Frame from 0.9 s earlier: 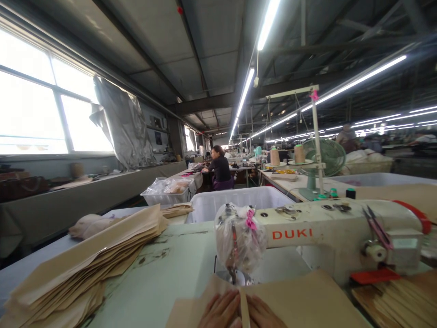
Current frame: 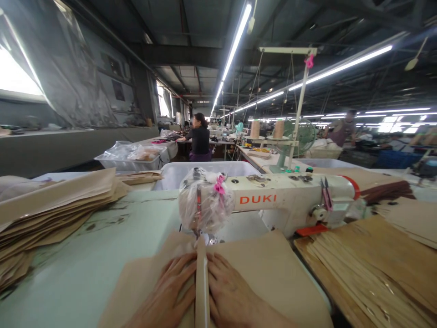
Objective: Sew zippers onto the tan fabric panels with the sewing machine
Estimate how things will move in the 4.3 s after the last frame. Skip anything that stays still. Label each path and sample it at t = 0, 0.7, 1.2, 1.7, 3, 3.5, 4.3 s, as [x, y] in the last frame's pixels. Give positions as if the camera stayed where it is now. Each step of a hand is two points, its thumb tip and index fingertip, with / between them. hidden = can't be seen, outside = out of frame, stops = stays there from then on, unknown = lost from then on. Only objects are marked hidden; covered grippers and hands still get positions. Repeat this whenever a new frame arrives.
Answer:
tan fabric panels with zipper: [215, 278] [207, 272] [209, 287] [208, 276] [204, 285] [204, 273] [202, 258]
left hand: [196, 283]/[204, 260] [200, 244]/[202, 244] [191, 298]/[188, 310] [186, 277]/[191, 260] [192, 281]/[199, 251] [193, 284]/[200, 251] [197, 272]/[200, 241]
right hand: [206, 293]/[193, 265] [202, 282]/[193, 253] [200, 282]/[197, 259] [208, 286]/[194, 259] [204, 287]/[192, 258] [209, 261]/[197, 251] [208, 259]/[199, 245]

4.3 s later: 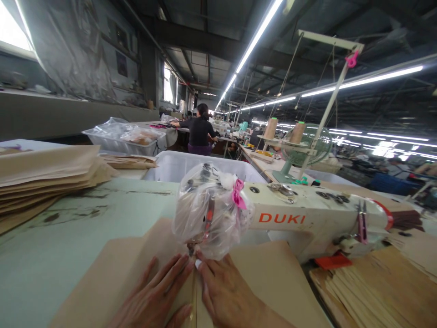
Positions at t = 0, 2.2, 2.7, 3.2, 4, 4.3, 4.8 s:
tan fabric panels with zipper: [196, 284] hidden hidden outside outside outside outside

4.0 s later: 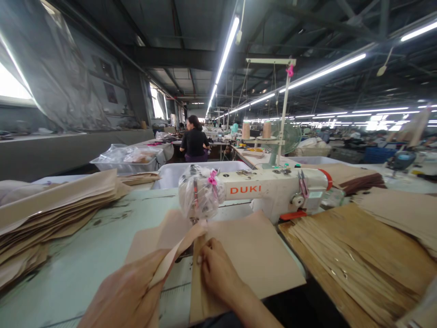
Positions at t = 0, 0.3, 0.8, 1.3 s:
left hand: [161, 272]/[175, 257] [162, 276]/[176, 272] [160, 288]/[180, 275] [163, 295]/[181, 281]
right hand: [209, 263]/[200, 260] [227, 313]/[200, 296] [199, 303]/[195, 308] [201, 308]/[194, 314]

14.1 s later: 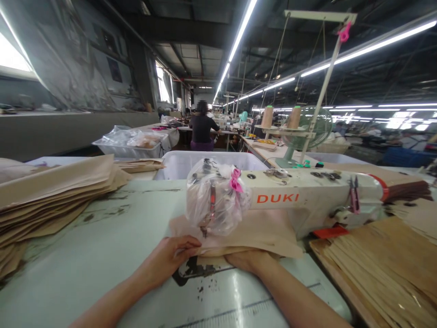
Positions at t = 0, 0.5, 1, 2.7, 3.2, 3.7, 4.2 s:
tan fabric panels with zipper: [236, 237] [235, 239] [235, 238] [229, 235] [230, 235] [228, 235] [235, 228]
left hand: [199, 248]/[201, 251] [197, 250]/[201, 254] [195, 264]/[203, 260] [198, 274]/[207, 242] [199, 274]/[207, 242] [197, 275]/[207, 246] [198, 268]/[207, 241]

